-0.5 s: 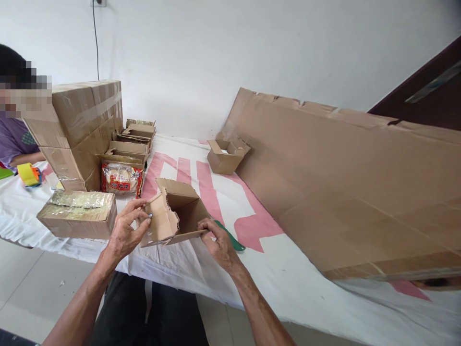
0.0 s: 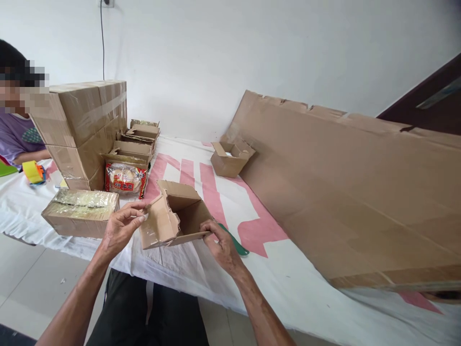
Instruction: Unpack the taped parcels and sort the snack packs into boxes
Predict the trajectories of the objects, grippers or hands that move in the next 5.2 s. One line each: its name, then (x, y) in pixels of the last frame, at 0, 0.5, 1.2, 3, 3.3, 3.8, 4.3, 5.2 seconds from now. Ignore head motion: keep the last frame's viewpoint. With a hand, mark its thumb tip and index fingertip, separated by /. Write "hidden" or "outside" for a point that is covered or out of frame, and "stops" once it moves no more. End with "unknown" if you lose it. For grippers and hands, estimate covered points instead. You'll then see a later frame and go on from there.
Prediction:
empty open cardboard box: (179, 215) (174, 218) (173, 219) (158, 223) (170, 209) (170, 175) (174, 179) (174, 178)
cardboard parcel with shiny tape: (81, 211) (81, 211) (81, 211) (81, 211) (81, 211) (81, 211) (88, 208) (92, 209)
left hand: (145, 217)/(144, 222) (98, 200)/(98, 205) (60, 168)/(58, 171) unknown
right hand: (205, 236)/(205, 237) (200, 235)/(199, 235) (199, 237)/(196, 237) (188, 240)/(182, 240) (193, 229)/(187, 229) (181, 189)/(178, 187) (184, 229)/(178, 230) (182, 184)/(181, 175)

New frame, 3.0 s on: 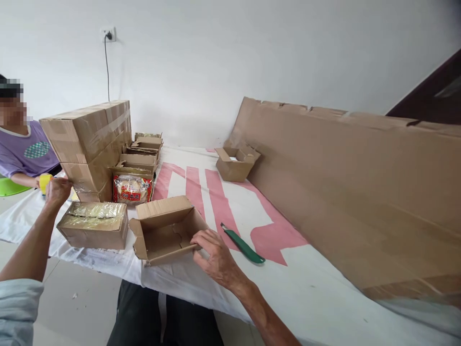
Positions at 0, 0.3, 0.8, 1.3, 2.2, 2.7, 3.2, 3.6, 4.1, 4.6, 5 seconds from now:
empty open cardboard box: (167, 232) (178, 217) (177, 183) (180, 187) stops
cardboard parcel with shiny tape: (94, 224) (94, 224) (94, 224) (100, 219) (103, 219) (102, 220) (118, 228) (158, 239) stops
right hand: (198, 248)/(192, 249) (202, 237)/(196, 237) (189, 197)/(185, 195) (194, 238)/(188, 239) (189, 192)/(188, 183) (194, 192)/(192, 192) (185, 214)/(182, 205) (195, 239)/(185, 223) (193, 243)/(188, 223) (184, 238)/(176, 222) (182, 230)/(176, 226)

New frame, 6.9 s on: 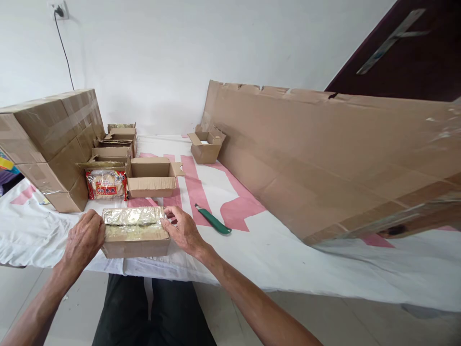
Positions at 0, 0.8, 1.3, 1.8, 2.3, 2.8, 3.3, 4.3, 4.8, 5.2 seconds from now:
cardboard parcel with shiny tape: (135, 232) (135, 233) (135, 236) (138, 239) (139, 243) (139, 241) (143, 240) stops
green utility knife: (213, 221) (213, 221) (201, 212) (207, 206) (133, 232) (127, 226) (167, 228) (215, 230) (180, 218) (197, 223)
left hand: (102, 221)/(102, 229) (106, 230)/(100, 225) (112, 234)/(108, 235) (116, 251)/(117, 231) (113, 256)/(119, 234) (112, 253)/(118, 232) (116, 252)/(120, 231) (121, 251)/(125, 231) stops
right hand: (162, 220)/(162, 216) (164, 216)/(164, 214) (195, 217)/(195, 214) (213, 211)/(210, 215) (140, 230)/(141, 236) (134, 224)/(143, 230) unknown

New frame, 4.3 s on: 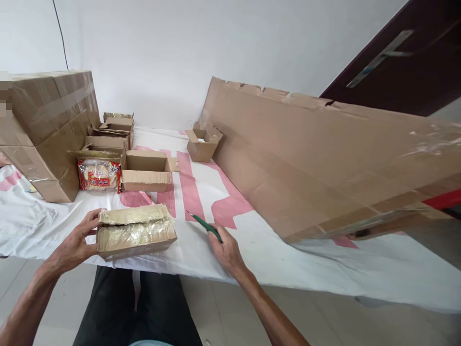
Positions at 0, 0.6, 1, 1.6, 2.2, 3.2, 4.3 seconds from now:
green utility knife: (206, 226) (176, 212) (191, 218) (205, 224) (179, 208) (198, 215) (184, 234)
left hand: (112, 243)/(117, 224) (111, 243)/(117, 223) (111, 241)/(117, 223) (114, 241)/(121, 219) (118, 243)/(122, 218) (111, 234)/(122, 221) (113, 255)/(105, 204)
right hand: (211, 231)/(206, 227) (177, 213)/(178, 219) unknown

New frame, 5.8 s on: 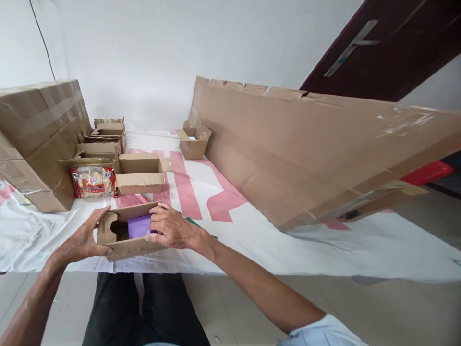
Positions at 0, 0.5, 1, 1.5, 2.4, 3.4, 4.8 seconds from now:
empty open cardboard box: (141, 174) (141, 174) (141, 174) (141, 174) (141, 174) (141, 174) (154, 174)
cardboard parcel with shiny tape: (135, 233) (139, 232) (139, 233) (142, 232) (154, 236) (145, 235) (149, 239)
purple tissue pack: (140, 228) (148, 229) (150, 230) (151, 231) (155, 238) (144, 237) (147, 239)
left hand: (110, 246)/(112, 206) (115, 250)/(118, 211) (120, 257)/(118, 234) (123, 254)/(112, 227) (132, 264)/(122, 233) (124, 258)/(116, 226) (103, 187)/(96, 189)
right hand: (144, 239)/(157, 240) (170, 215)/(174, 224) (166, 224)/(167, 229) (166, 225)/(168, 228) (161, 235)/(166, 229) (152, 237)/(159, 230) (167, 187)/(166, 180)

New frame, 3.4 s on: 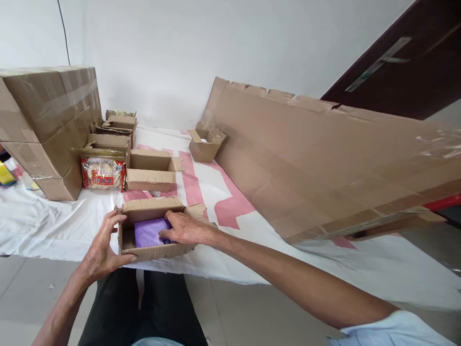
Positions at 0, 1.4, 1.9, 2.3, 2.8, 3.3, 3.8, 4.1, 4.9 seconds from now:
empty open cardboard box: (152, 170) (165, 171) (179, 174) (177, 174) (172, 173) (146, 175) (108, 174) (99, 171) (103, 171)
red rice cracker pack: (103, 173) (108, 168) (109, 165) (112, 157) (111, 159) (106, 161) hidden hidden hidden
left hand: (132, 251)/(127, 219) (111, 178)/(104, 180) (112, 175)/(102, 178) (114, 166)/(107, 169) (110, 169)/(105, 172) (140, 193)/(140, 190) (93, 182)/(95, 184) (85, 184)/(90, 185) (128, 225)/(125, 220)
right hand: (161, 233)/(168, 227) (177, 185)/(177, 177) (187, 184)/(191, 190) (187, 185)/(189, 189) (184, 185)/(183, 190) (160, 186)/(159, 190) (188, 186)/(184, 191) (199, 195)/(194, 202) (179, 219)/(176, 229)

